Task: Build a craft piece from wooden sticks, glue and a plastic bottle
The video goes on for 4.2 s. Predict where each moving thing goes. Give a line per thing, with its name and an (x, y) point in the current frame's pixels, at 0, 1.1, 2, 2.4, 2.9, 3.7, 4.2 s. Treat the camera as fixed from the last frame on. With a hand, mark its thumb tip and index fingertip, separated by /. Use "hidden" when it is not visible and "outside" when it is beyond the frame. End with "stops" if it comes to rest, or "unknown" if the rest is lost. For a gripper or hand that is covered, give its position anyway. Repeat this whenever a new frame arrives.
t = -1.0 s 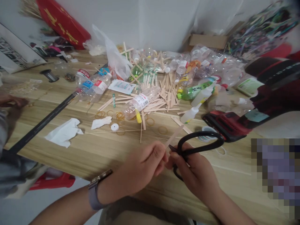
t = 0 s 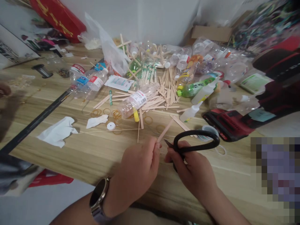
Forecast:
black scissors: (180, 151) (181, 152) (180, 159) (174, 157) (179, 170) (180, 161) (177, 160)
flat wooden craft stick: (160, 138) (163, 140) (164, 142) (159, 145) (160, 148) (162, 149) hidden
left hand: (154, 145)/(156, 154) (156, 149)/(157, 155) (152, 155)/(156, 157) (146, 161)/(151, 163) (143, 163)/(152, 162) (145, 165)/(153, 163) unknown
right hand: (171, 147)/(169, 159) (173, 149)/(171, 157) (176, 151)/(170, 155) (169, 154)/(166, 163) (166, 156)/(168, 180) (171, 158)/(168, 168) (169, 157)/(169, 171)

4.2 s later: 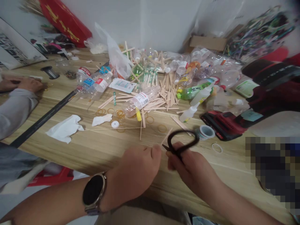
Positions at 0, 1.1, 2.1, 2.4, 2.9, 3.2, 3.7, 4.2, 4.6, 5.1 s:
black scissors: (178, 153) (179, 170) (185, 166) (188, 168) (193, 163) (188, 161) (184, 158) (181, 162) (173, 152) (169, 152)
flat wooden craft stick: hidden (168, 149) (170, 152) (173, 159) (146, 128) (164, 140) (165, 143) (166, 146) (163, 143) hidden
right hand: (170, 150)/(170, 163) (168, 157)/(170, 180) (170, 157)/(165, 166) (173, 161)/(167, 167) (179, 159)/(173, 173) (174, 157)/(171, 169) (171, 154)/(169, 158) (175, 155)/(170, 160) (171, 150)/(170, 160) (171, 148)/(168, 154)

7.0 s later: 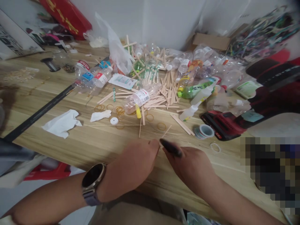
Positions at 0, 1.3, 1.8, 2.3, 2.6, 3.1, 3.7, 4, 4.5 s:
black scissors: (171, 149) (182, 153) (176, 149) (170, 162) (180, 161) (183, 158) (186, 158) (173, 171) (175, 177)
flat wooden craft stick: (162, 138) (162, 136) (162, 138) (162, 142) (163, 144) (166, 144) (146, 131) (156, 147) (160, 152)
left hand: (148, 152)/(155, 155) (163, 140)/(158, 150) (157, 145)/(156, 150) (158, 149)/(158, 155) (157, 151)/(155, 156) (158, 152)/(159, 153) (146, 132)/(147, 140) (158, 149)/(145, 162) (165, 158)/(155, 174)
right hand: (168, 147)/(168, 160) (171, 149)/(173, 162) (172, 147)/(169, 152) (171, 151)/(166, 157) (167, 150)/(169, 169) (173, 153)/(169, 163) (175, 152)/(176, 168) (174, 155)/(164, 151) (176, 160)/(166, 154)

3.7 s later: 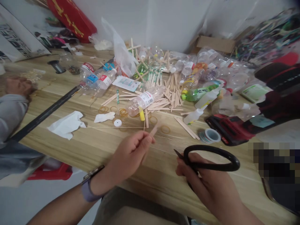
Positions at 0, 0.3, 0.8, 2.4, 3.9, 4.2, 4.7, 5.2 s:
black scissors: (193, 165) (180, 178) (182, 185) (175, 184) (172, 146) (172, 144) (172, 144) (174, 148)
flat wooden craft stick: (151, 135) (162, 152) (166, 158) (163, 162) (163, 154) (180, 143) (167, 142) (151, 135)
left hand: (151, 136)/(152, 144) (164, 155)/(151, 167) (171, 164)/(161, 181) (174, 169)/(163, 189) (167, 161)/(162, 171) (169, 155)/(169, 167) (157, 135)/(162, 129) (149, 141)/(145, 149)
right hand: (182, 158)/(182, 175) (180, 161)/(169, 157) (183, 166)/(172, 160) (179, 168)/(169, 159) (171, 153)/(165, 154) (173, 146)/(170, 153) (169, 148)/(163, 152) (175, 152)/(173, 147)

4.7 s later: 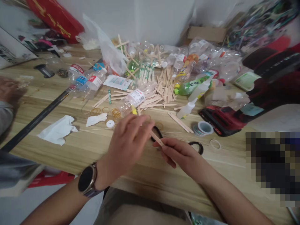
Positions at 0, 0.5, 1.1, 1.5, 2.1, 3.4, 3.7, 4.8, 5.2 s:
black scissors: (170, 144) (167, 144) (180, 154) (175, 156) (165, 158) (176, 157) (175, 151) (182, 178) (179, 169)
flat wooden craft stick: (157, 139) (142, 134) (149, 149) (154, 151) (156, 149) (160, 147) (159, 144) (167, 143) (163, 143)
left hand: (147, 134)/(152, 127) (140, 140)/(136, 148) (147, 153)/(149, 164) (150, 158)/(152, 166) (148, 161)/(152, 168) (147, 158)/(155, 153) (150, 155)/(151, 160) (157, 151)/(161, 161) (157, 152)/(156, 172)
right hand: (159, 146)/(154, 150) (169, 148)/(167, 143) (173, 159)/(171, 159) (167, 156)/(167, 158) (169, 158)/(168, 166) (169, 154)/(169, 164) (167, 150)/(167, 159) (166, 154)/(172, 169) (161, 154)/(172, 173)

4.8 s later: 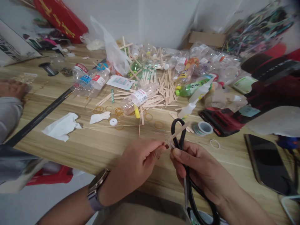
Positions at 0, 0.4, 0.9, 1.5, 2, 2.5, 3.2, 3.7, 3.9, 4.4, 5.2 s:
black scissors: (185, 169) (182, 162) (179, 150) (187, 166) (172, 162) (178, 155) (179, 166) (173, 139) (179, 136) stops
flat wooden craft stick: (171, 139) (167, 139) (162, 141) (156, 136) (160, 140) (161, 145) (137, 120) (161, 140) (164, 142) (182, 122) (177, 133)
thin skewer with wooden crosspiece: (120, 126) (120, 126) (120, 126) (120, 126) (120, 126) (120, 126) (120, 126) (120, 126) (120, 126) (121, 125) (140, 150)
left hand: (161, 146)/(164, 156) (161, 147)/(160, 166) (158, 147)/(156, 163) (155, 138)/(156, 151) (156, 149)/(158, 153) (156, 154)/(157, 152) (139, 126)/(139, 133) (156, 143)/(156, 153) (161, 148)/(162, 158) (134, 125)/(136, 126) (165, 138)/(167, 144)
right hand: (170, 148)/(175, 163) (165, 148)/(175, 167) (168, 148)/(168, 155) (177, 154)/(170, 152) (174, 154)/(168, 147) (170, 152)/(168, 154) (179, 154)/(172, 152) (176, 143)/(173, 141) (166, 145)/(159, 148) (183, 124)/(177, 134) (177, 131)/(177, 141)

